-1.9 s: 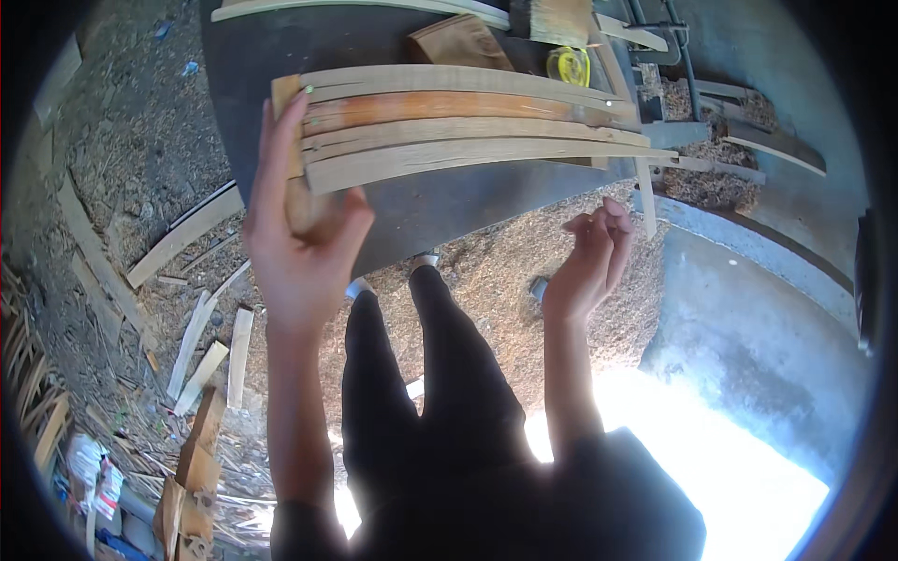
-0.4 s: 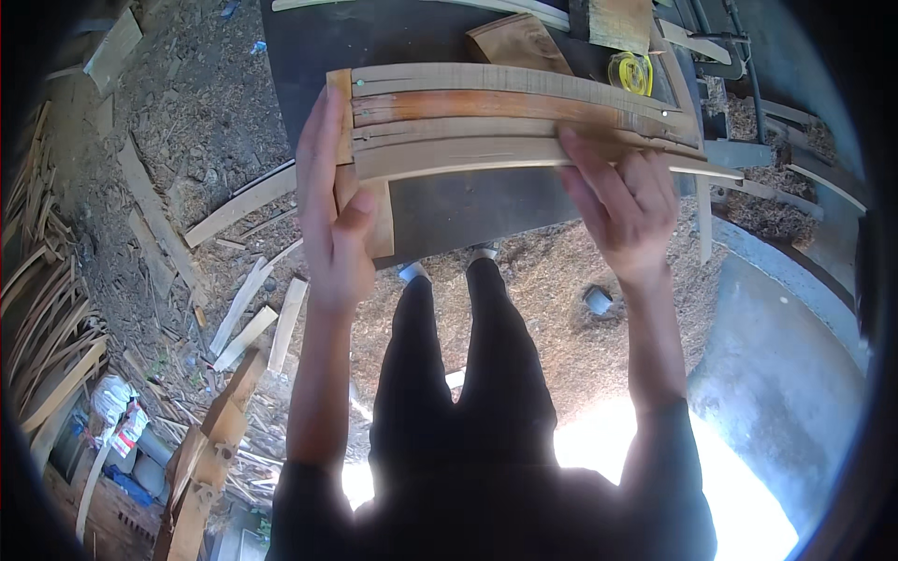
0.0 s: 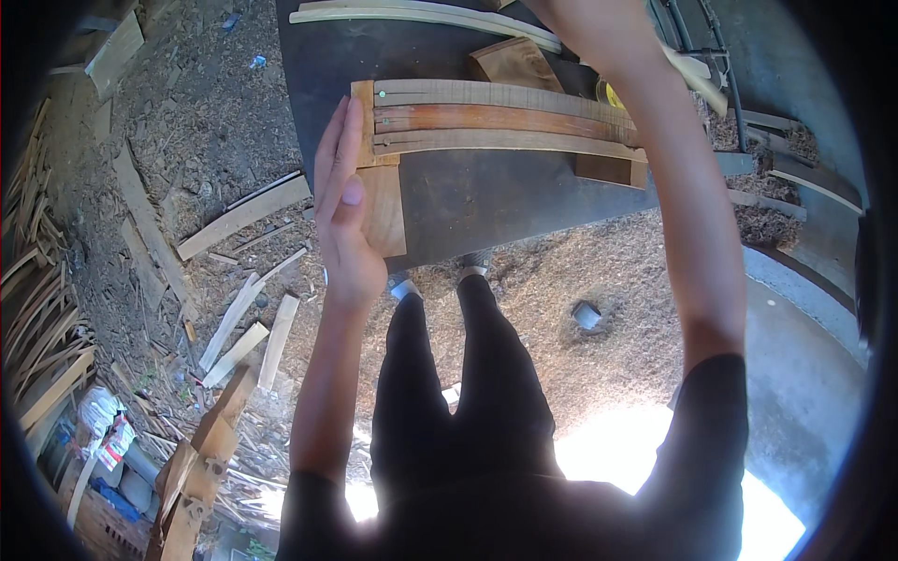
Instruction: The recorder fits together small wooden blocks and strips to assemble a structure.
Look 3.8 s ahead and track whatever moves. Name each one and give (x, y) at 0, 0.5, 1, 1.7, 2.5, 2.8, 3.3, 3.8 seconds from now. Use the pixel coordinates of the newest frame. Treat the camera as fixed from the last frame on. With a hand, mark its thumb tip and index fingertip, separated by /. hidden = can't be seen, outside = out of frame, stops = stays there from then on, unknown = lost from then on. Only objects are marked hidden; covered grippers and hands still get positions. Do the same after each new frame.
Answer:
curved slat assembly with wooden end blocks: (498, 119) (498, 119) (510, 117) (498, 133) (525, 143) (528, 141) (523, 141) (519, 140)
long pale curved wooden strip: (681, 66) (419, 79) stops
left hand: (343, 193)/(355, 104) (383, 326)/(280, 158) (378, 249)/(351, 86) (424, 257)/(400, 212) (381, 194)/(353, 156) (361, 199)/(360, 157) (362, 206)/(353, 161) (351, 207)/(346, 163)
right hand: outside (608, 159)/(632, 114) (599, 185)/(630, 193) (634, 168)/(659, 173) (553, 250)/(578, 216) (400, 324)/(436, 215) stops

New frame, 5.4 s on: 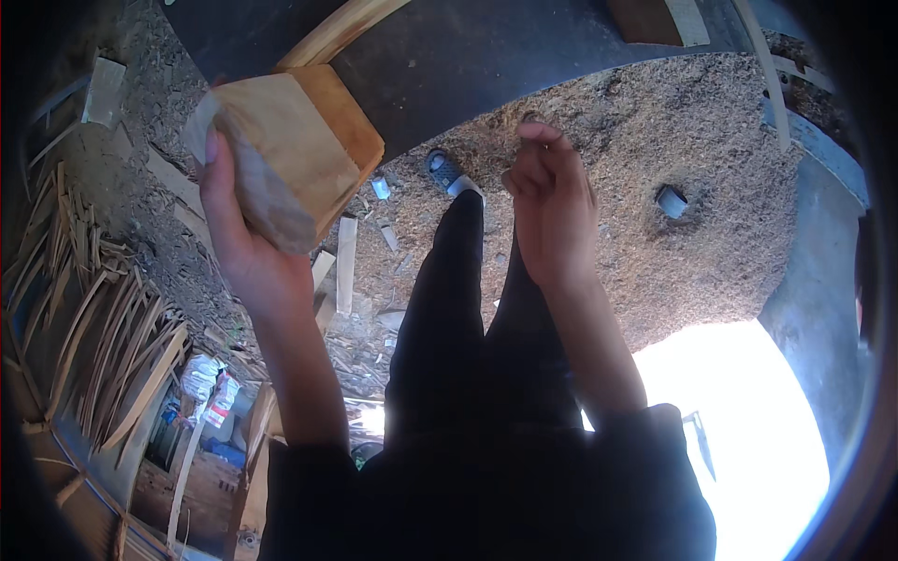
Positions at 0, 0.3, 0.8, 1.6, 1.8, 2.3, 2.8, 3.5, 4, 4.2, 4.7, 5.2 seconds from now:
curved slat assembly with wooden end blocks: (372, 11) outside outside outside outside outside outside outside outside outside outside outside
small thin nail: hidden hidden hidden hidden (519, 241) (350, 131) (339, 123) hidden hidden hidden hidden hidden
left hand: (202, 151)/(226, 107) (157, 429)/(102, 352) (530, 286)/(512, 235) (548, 309)/(554, 256) (465, 266)/(488, 228) (341, 163)/(336, 64) (349, 150)/(330, 102) (324, 136)/(311, 120) (329, 140)/(311, 129) (328, 137)/(308, 123) (337, 137)/(313, 131) (332, 145)/(313, 135)
right hand: (554, 146)/(520, 130) (545, 165)/(527, 145) (519, 247)/(496, 230) (563, 272)/(571, 237) (504, 266)/(513, 205) (380, 146)/(367, 117) (363, 140)/(356, 115) (347, 141)/(340, 132) (347, 141)/(339, 131) (349, 141)/(338, 131) (363, 143)/(353, 129) (357, 147)/(357, 138)

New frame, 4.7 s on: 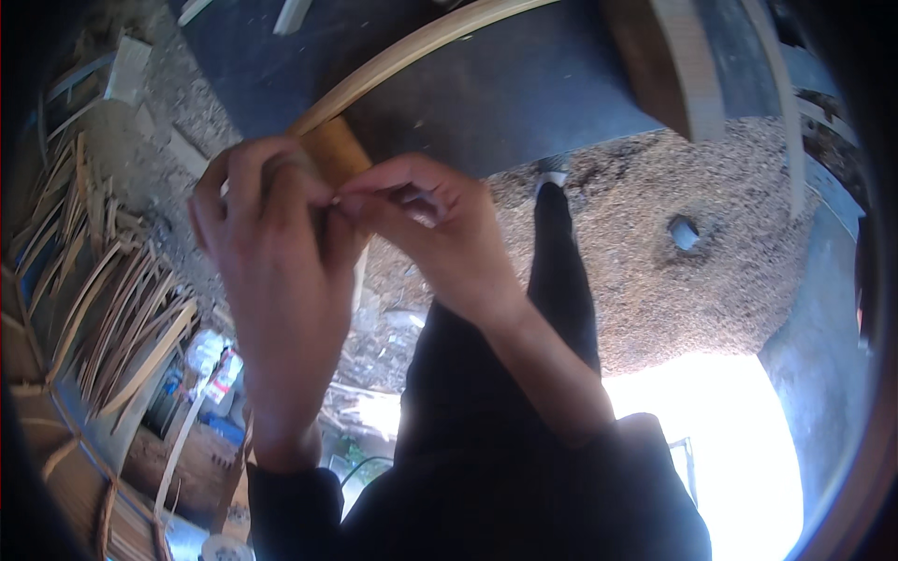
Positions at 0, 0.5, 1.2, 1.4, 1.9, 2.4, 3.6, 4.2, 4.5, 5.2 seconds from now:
curved slat assembly with wooden end blocks: (449, 28) (494, 7) (471, 21) (448, 26) (453, 27) (468, 18) (477, 16) stops
left hand: (338, 203)/(315, 202) (334, 204)/(316, 200) (360, 195)/(329, 194) (345, 202)/(320, 199) (340, 206)/(318, 202) (333, 214)/(321, 202) (333, 215)/(323, 209) (366, 204)/(337, 212) (372, 197)/(340, 207) (363, 200)/(336, 211)
right hand: (362, 207)/(354, 190) (358, 207)/(359, 193) (378, 193)/(374, 182) (363, 203)/(362, 190) (359, 210)/(360, 196) (385, 206)/(383, 192) (501, 213)/(495, 193) (374, 201)/(365, 190) (371, 204)/(363, 196) (379, 203)/(374, 193)

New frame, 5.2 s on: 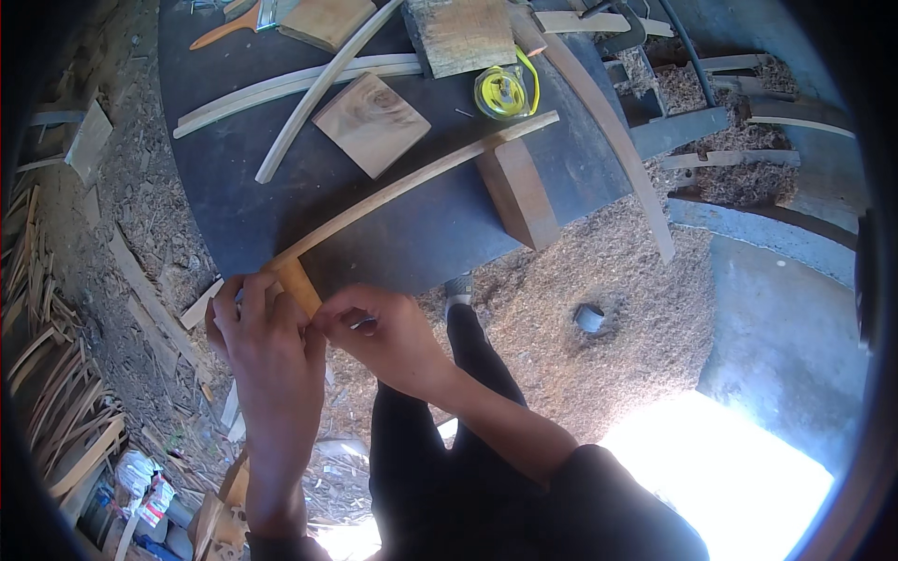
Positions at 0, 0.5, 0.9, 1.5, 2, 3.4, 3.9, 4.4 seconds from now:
curved slat assembly with wooden end blocks: (403, 185) (398, 189) (398, 191) (395, 195) (382, 193) (374, 201) (375, 202) (357, 214)
square wooden block with a knot: (370, 125) (370, 125) (370, 125) (370, 125) hidden (399, 317) (390, 311) (422, 255)
left hand: (321, 321)/(303, 327) (319, 327)/(303, 326) (319, 328)/(307, 327) (314, 334)/(308, 327) (303, 331)/(301, 317) (306, 336)/(295, 327) (302, 336)/(293, 327) (297, 330)/(293, 320)
right hand: (331, 324)/(326, 317) (332, 326)/(327, 320) (333, 328)/(329, 322) (355, 281)/(357, 255) (370, 135)/(411, 81) (384, 353)/(431, 277) (388, 337)/(408, 265) (414, 254)/(412, 212)

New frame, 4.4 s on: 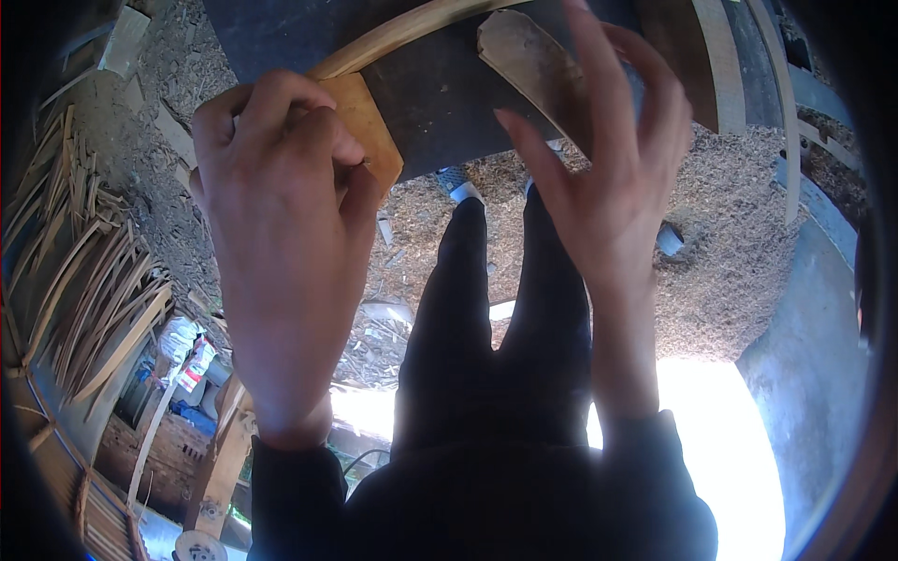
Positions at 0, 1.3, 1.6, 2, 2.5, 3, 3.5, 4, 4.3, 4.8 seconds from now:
curved slat assembly with wooden end blocks: (463, 7) (459, 2) (453, 5) (446, 7) (441, 12) (445, 21) (452, 16) (437, 12) (442, 9) (429, 9)
left hand: (346, 168)/(339, 152) (268, 161)/(276, 68) (277, 161)/(283, 74) (279, 160)/(280, 67) (259, 149)/(272, 68) (259, 143)/(287, 69) (254, 141)/(287, 68) (261, 156)/(280, 59) (256, 146)/(286, 60) (266, 155)/(215, 77)
right hand: (543, 82)/(564, 9) (386, 180)/(384, 157) (396, 177)/(400, 151) (394, 177)/(395, 156) (393, 173)/(397, 150) (393, 168)/(395, 148) (392, 166)/(395, 145) (393, 169)/(396, 148) (401, 167)/(400, 148) (398, 174)/(398, 152)

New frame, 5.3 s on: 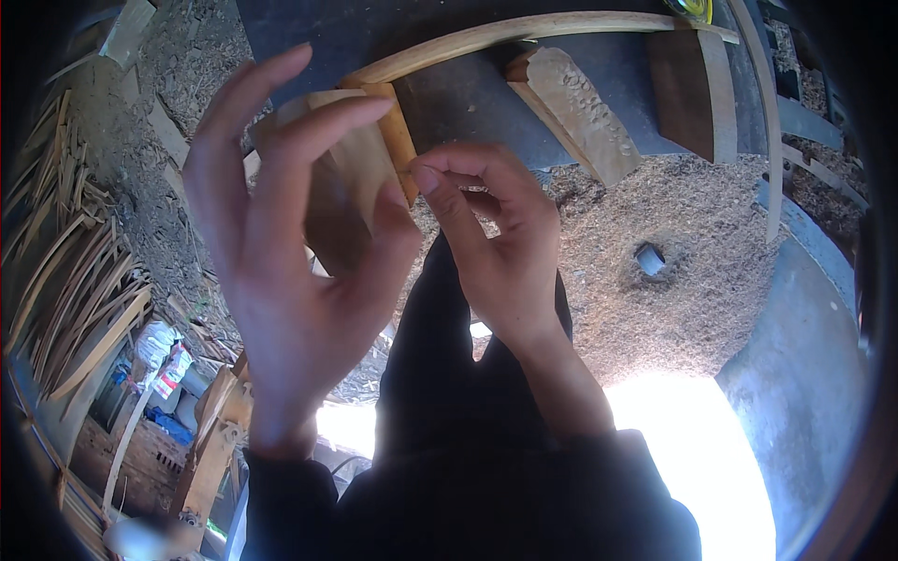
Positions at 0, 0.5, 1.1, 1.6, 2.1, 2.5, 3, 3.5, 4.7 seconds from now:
curved slat assembly with wooden end blocks: (526, 27) (535, 24) (540, 13) (567, 34) stops
left hand: (386, 188)/(364, 88) (403, 178)/(395, 138) (391, 172)/(366, 170) (418, 181)/(396, 181) (415, 173)/(394, 165) (412, 179)/(394, 166) (415, 184)/(399, 165) (417, 183)/(399, 167) (422, 175)/(399, 155)
right hand: (427, 181)/(424, 162) (419, 178)/(418, 164) (413, 186)/(415, 171) (433, 185)/(431, 173) (432, 177)/(429, 165) (433, 176)/(428, 168) (434, 174)/(429, 169) (433, 175)/(433, 169) (443, 169)/(443, 156)

